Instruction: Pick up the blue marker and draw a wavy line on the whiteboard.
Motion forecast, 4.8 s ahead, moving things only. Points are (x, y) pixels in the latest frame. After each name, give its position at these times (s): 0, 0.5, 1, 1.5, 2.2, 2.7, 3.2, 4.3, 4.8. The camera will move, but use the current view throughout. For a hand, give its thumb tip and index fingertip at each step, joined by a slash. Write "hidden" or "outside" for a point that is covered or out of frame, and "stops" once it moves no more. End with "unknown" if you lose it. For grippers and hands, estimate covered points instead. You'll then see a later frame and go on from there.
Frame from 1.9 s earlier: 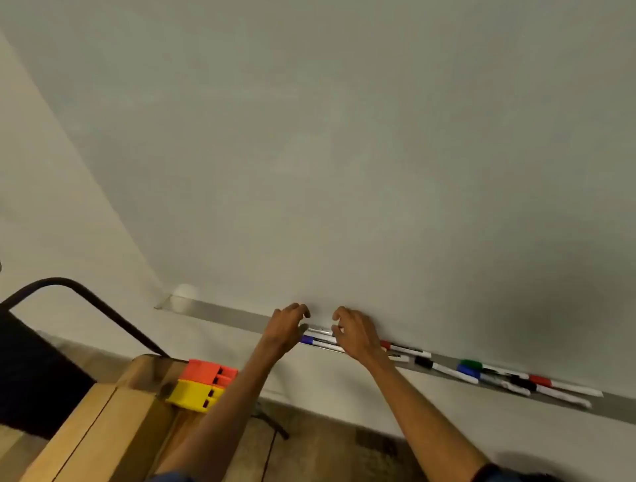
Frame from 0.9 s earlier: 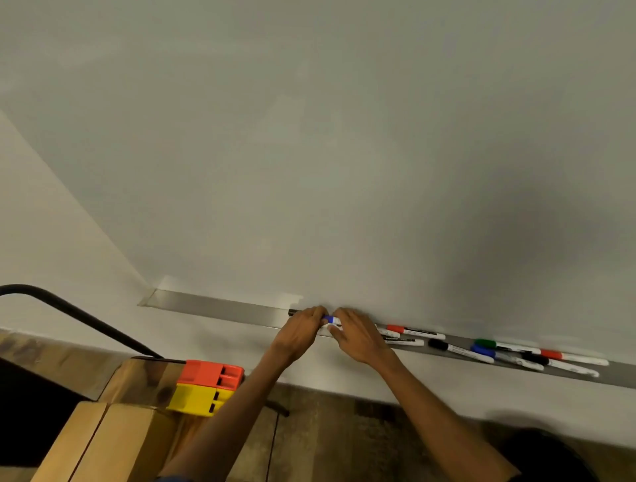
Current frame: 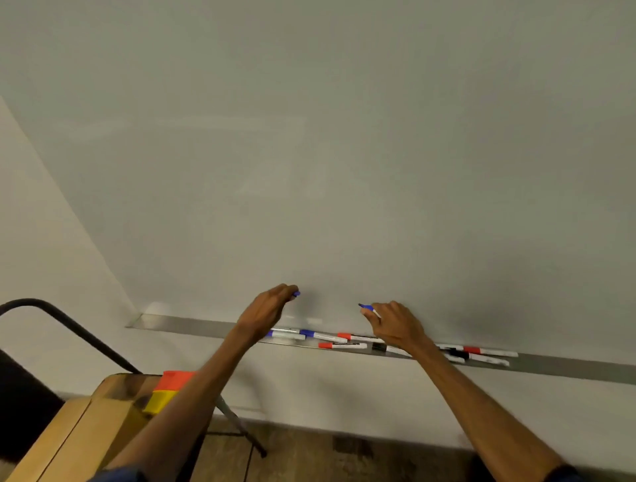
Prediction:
blue whiteboard marker: (376, 311) (420, 228) (526, 55) (570, 10) (555, 58) (585, 70) (579, 91) (434, 244) (429, 257)
blue marker cap: (295, 294) (362, 223) (427, 13) (430, 2) (431, 6) (430, 8) (428, 11) (394, 252) (395, 261)
left hand: (287, 296)/(296, 290) (363, 228)/(359, 210) (412, 44)/(411, 3) (400, 45)/outside (415, 34)/outside (414, 35)/outside (413, 34)/outside (398, 253)/(402, 252) (391, 261)/(394, 256)
right hand: (363, 308)/(377, 321) (416, 224)/(416, 214) (507, 60)/(519, 43) outside (546, 31)/(546, 46) (568, 47)/(568, 61) (563, 69)/(563, 78) (418, 242)/(417, 240) (412, 252)/(410, 253)

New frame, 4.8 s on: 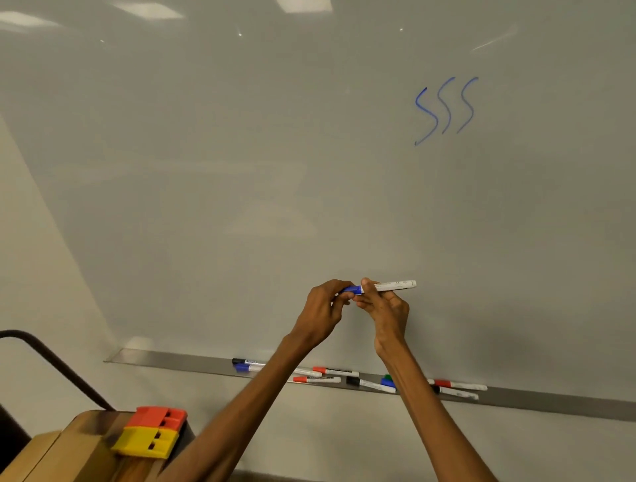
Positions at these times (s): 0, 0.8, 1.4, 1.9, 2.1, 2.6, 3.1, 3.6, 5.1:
blue whiteboard marker: (381, 287) (298, 325) (249, 364) (242, 374) (242, 372) (251, 374) stops
blue whiteboard marker: (254, 369) (254, 369) (254, 369) (254, 369) (254, 369) (255, 369) (259, 356) (272, 348) (375, 123)
blue marker cap: (349, 290) (276, 324) (231, 362) (227, 370) (228, 369) hidden hidden hidden hidden
blue marker cap: (241, 367) (241, 367) (241, 367) (241, 367) (241, 367) (244, 367) (247, 354) (264, 346) (323, 95)
left hand: (347, 291)/(351, 287) (277, 323)/(281, 319) (228, 364)/(233, 356) (228, 369)/(230, 365) (229, 362)/(232, 365) (234, 360)/(240, 361) (242, 354)/(248, 347) (253, 350)/(263, 344) (321, 104)/(318, 84)
right hand: (364, 282)/(363, 284) (309, 323)/(313, 320) (259, 368)/(256, 362) (253, 374)/(253, 368) (252, 373)/(255, 368) (269, 387)/(266, 372) (266, 374)/(267, 360) (268, 348)/(270, 344) (381, 110)/(365, 99)

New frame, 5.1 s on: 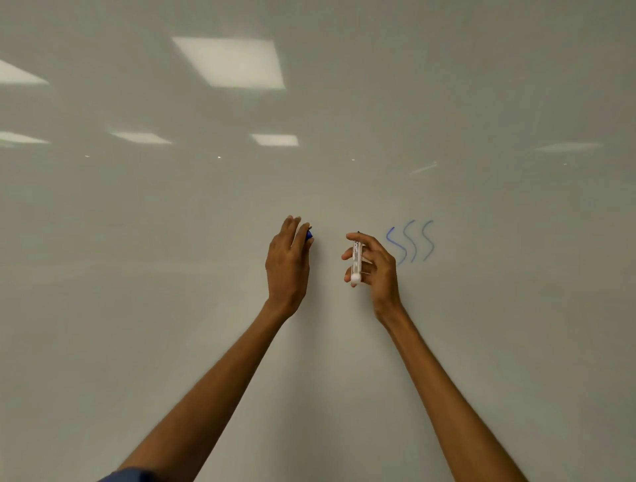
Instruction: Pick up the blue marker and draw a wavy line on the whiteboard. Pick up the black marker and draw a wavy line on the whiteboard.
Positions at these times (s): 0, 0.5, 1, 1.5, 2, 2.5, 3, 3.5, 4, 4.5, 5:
blue whiteboard marker: (357, 260) (370, 248) (388, 259) (382, 291) (366, 275) (369, 310) (379, 348) (417, 373) (489, 443) outside outside
blue marker cap: (309, 235) (309, 231) (309, 233) (310, 232) (307, 235) (320, 319) (346, 354) (388, 377) (457, 438) outside outside
left hand: (307, 242)/(305, 226) (302, 242)/(303, 220) (299, 243)/(301, 221) (302, 242)/(303, 221) (296, 244)/(301, 223) (317, 328)/(322, 313) (352, 357)/(352, 345) (382, 375)/(385, 381) (457, 441)/(458, 430) outside outside
right hand: (362, 252)/(347, 242) (360, 230)/(347, 231) (378, 245)/(366, 244) (371, 280)/(359, 284) (353, 263)/(342, 263) (353, 306)/(349, 308) (365, 345)/(363, 348) (399, 369)/(397, 370) (494, 447)/(498, 438) outside outside

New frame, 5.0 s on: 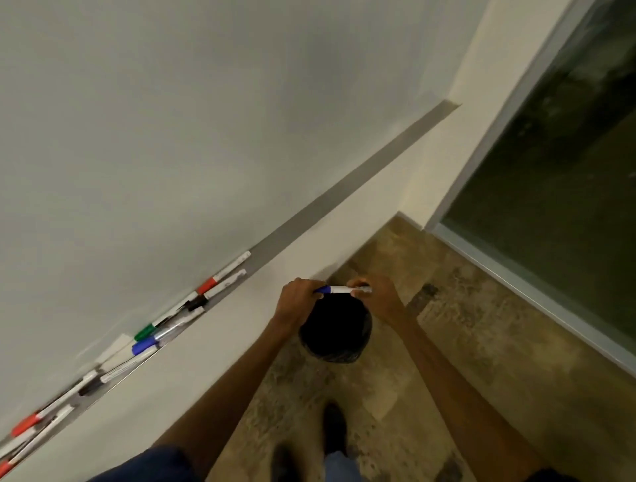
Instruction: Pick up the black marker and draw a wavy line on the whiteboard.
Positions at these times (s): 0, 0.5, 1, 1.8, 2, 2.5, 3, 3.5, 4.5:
blue whiteboard marker: (342, 289) (343, 321) (343, 321) hidden hidden hidden hidden hidden hidden
left hand: (319, 293)/(326, 287) (330, 307)/(333, 301) (318, 278)/(318, 278) (25, 405)/(32, 393) outside outside outside outside outside
right hand: (353, 294)/(350, 288) (351, 296)/(353, 296) (334, 284)/(333, 278) (65, 375)/(55, 371) outside outside outside outside outside

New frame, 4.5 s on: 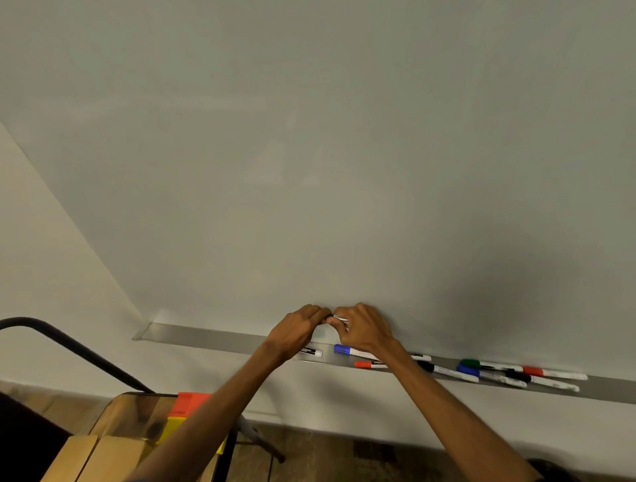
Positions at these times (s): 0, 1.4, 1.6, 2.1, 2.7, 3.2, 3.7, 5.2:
black whiteboard marker: (339, 319) (386, 270) (407, 222) (450, 100) (548, 13) (482, 113) (533, 69) (407, 225)
black marker cap: hidden (343, 261) (349, 219) (394, 48) outside outside outside (343, 219)
left hand: (314, 323)/(327, 312) (344, 267)/(345, 255) (353, 225)/(352, 207) (394, 59)/(390, 28) (395, 19)/outside (400, 11)/outside (401, 4)/outside (345, 223)/(351, 217)
right hand: (329, 319)/(339, 321) (379, 265)/(381, 277) (394, 215)/(401, 194) (463, 79)/(444, 34) outside (464, 71)/(439, 93) (510, 32)/(528, 34) (373, 230)/(376, 220)

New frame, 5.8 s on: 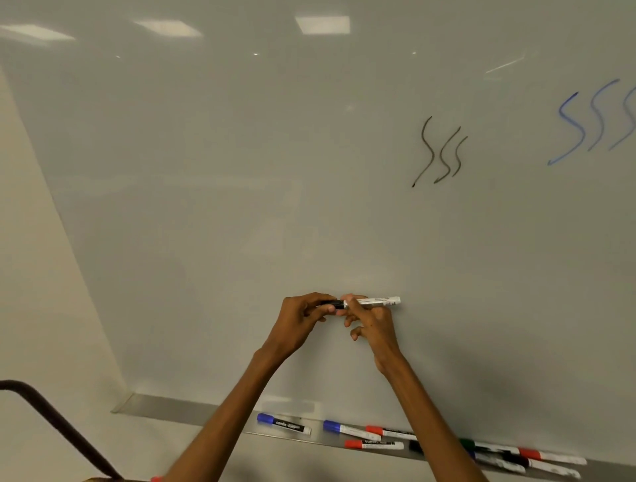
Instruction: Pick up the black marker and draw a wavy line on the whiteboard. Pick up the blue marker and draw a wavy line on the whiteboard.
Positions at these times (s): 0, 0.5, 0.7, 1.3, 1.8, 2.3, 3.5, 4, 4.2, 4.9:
black whiteboard marker: (366, 302) (368, 313) (362, 319) (300, 379) (283, 425) (282, 432) (274, 433) stops
blue whiteboard marker: (352, 431) (352, 431) (352, 431) (352, 431) (352, 431) (352, 431) (345, 424) (345, 426) (350, 418) (402, 409)
black marker cap: (330, 303) (340, 318) (335, 324) (276, 376) hidden hidden (260, 430) stops
left hand: (331, 304)/(337, 298) (336, 318)/(343, 309) (331, 327)/(340, 317) (274, 378)/(277, 369) (261, 423)/(268, 416) (262, 425)/(274, 412) (311, 419)/(306, 423) (330, 438)/(335, 421) (334, 432)/(337, 416) (373, 407)/(385, 395)
right hand: (349, 297)/(341, 300) (353, 306)/(343, 317) (346, 313)/(337, 324) (312, 385)/(312, 378) (297, 431)/(292, 432) (293, 437)/(295, 420) (339, 445)/(340, 433) (346, 466)/(345, 440) (350, 456)/(349, 428) (391, 406)/(397, 405)

